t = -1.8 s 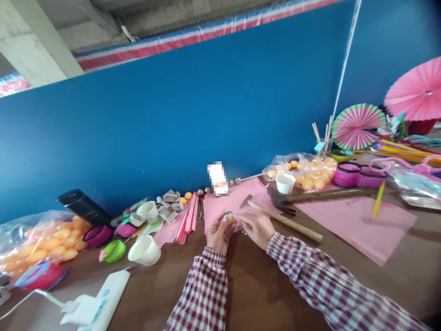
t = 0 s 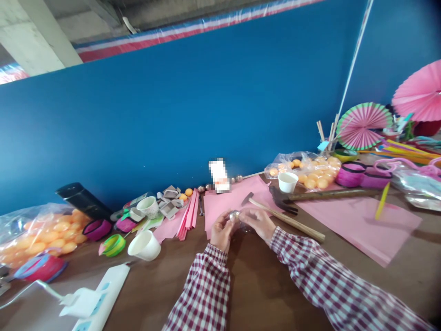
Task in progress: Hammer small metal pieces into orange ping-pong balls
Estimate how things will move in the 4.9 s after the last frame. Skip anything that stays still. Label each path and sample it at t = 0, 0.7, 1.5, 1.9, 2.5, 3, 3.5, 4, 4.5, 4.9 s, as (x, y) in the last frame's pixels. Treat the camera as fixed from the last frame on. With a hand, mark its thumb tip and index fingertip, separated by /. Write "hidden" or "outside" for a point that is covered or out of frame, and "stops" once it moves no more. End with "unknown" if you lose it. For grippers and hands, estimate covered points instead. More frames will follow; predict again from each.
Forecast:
right hand: (241, 216)/(240, 219) (241, 216)/(238, 219) (240, 217)/(238, 220) (241, 218)/(239, 220) (241, 219)/(240, 212) (240, 218)/(239, 213) (239, 219)/(237, 211) (238, 224)/(237, 213) (238, 226)/(235, 212) (242, 222)/(237, 209)

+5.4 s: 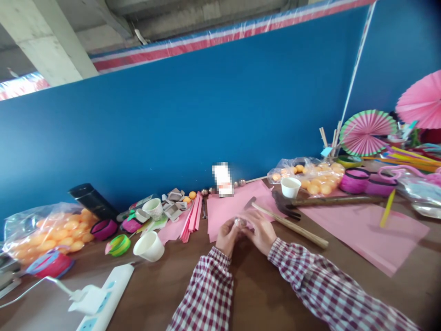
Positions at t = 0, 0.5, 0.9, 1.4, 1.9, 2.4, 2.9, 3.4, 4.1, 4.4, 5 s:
orange ping-pong ball with metal studs: (240, 222) (239, 221) (241, 222) (242, 217) (240, 217) (238, 217) (239, 217) (237, 216) (235, 217) (228, 216) (228, 219)
left hand: (238, 221)/(242, 218) (232, 218)/(243, 217) (237, 221)/(239, 214) (235, 219)/(237, 210) (236, 219)/(240, 215) (235, 219)/(240, 217) (235, 218)/(237, 214) (231, 217)/(238, 222) (231, 219)/(232, 213) (224, 215)/(228, 214) (224, 217)/(228, 213)
right hand: (244, 227)/(237, 214) (242, 227)/(238, 214) (243, 227)/(240, 218) (244, 219)/(241, 213) (243, 220)/(237, 217) (243, 220)/(238, 219) (243, 220)/(241, 216) (244, 220)/(240, 212) (246, 217)/(242, 211) (249, 220)/(246, 221) (249, 225)/(247, 226)

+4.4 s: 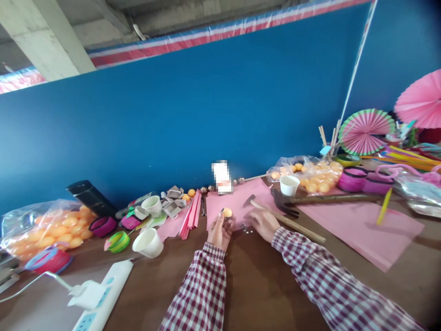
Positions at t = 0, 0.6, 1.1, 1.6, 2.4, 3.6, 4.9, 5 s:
orange ping-pong ball with metal studs: (227, 213) (227, 216) (227, 216) (226, 216) (231, 215) (233, 216) stops
left hand: (223, 212)/(227, 211) (222, 214)/(227, 210) (222, 214)/(227, 211) (221, 215)/(225, 211) (228, 216)/(228, 209) (233, 218)/(229, 208) stops

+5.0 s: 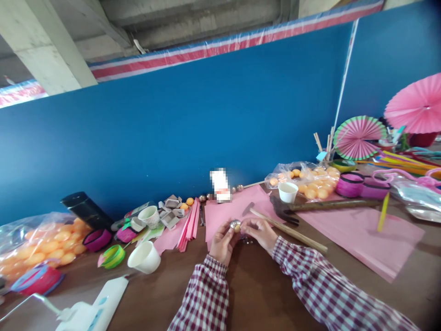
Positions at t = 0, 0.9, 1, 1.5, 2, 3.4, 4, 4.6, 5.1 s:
right hand: (242, 228)/(242, 230) (242, 229)/(242, 233) (242, 229)/(242, 232) (241, 229)/(243, 233) (241, 230)/(243, 234) (241, 230)/(239, 224) stops

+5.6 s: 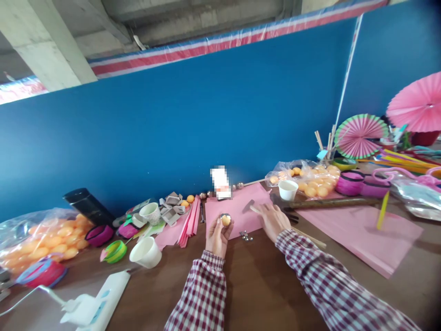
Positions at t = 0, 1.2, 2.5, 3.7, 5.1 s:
small hammer with light wooden handle: (282, 224) (267, 228) (270, 229) (269, 229) (277, 226)
left hand: (223, 219)/(223, 214) (229, 225)/(222, 216) (232, 229)/(225, 217) stops
right hand: (259, 214)/(255, 207) (253, 221)/(244, 210) (254, 222)/(242, 208) (253, 224)/(241, 209) (258, 218)/(258, 214)

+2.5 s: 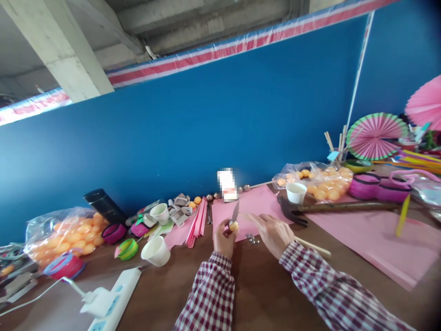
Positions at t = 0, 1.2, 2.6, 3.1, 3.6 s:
small hammer with light wooden handle: (277, 232) (277, 232) (284, 229) (288, 230) (288, 229)
right hand: (261, 224)/(249, 210) (260, 226)/(247, 211) (265, 220)/(265, 216) stops

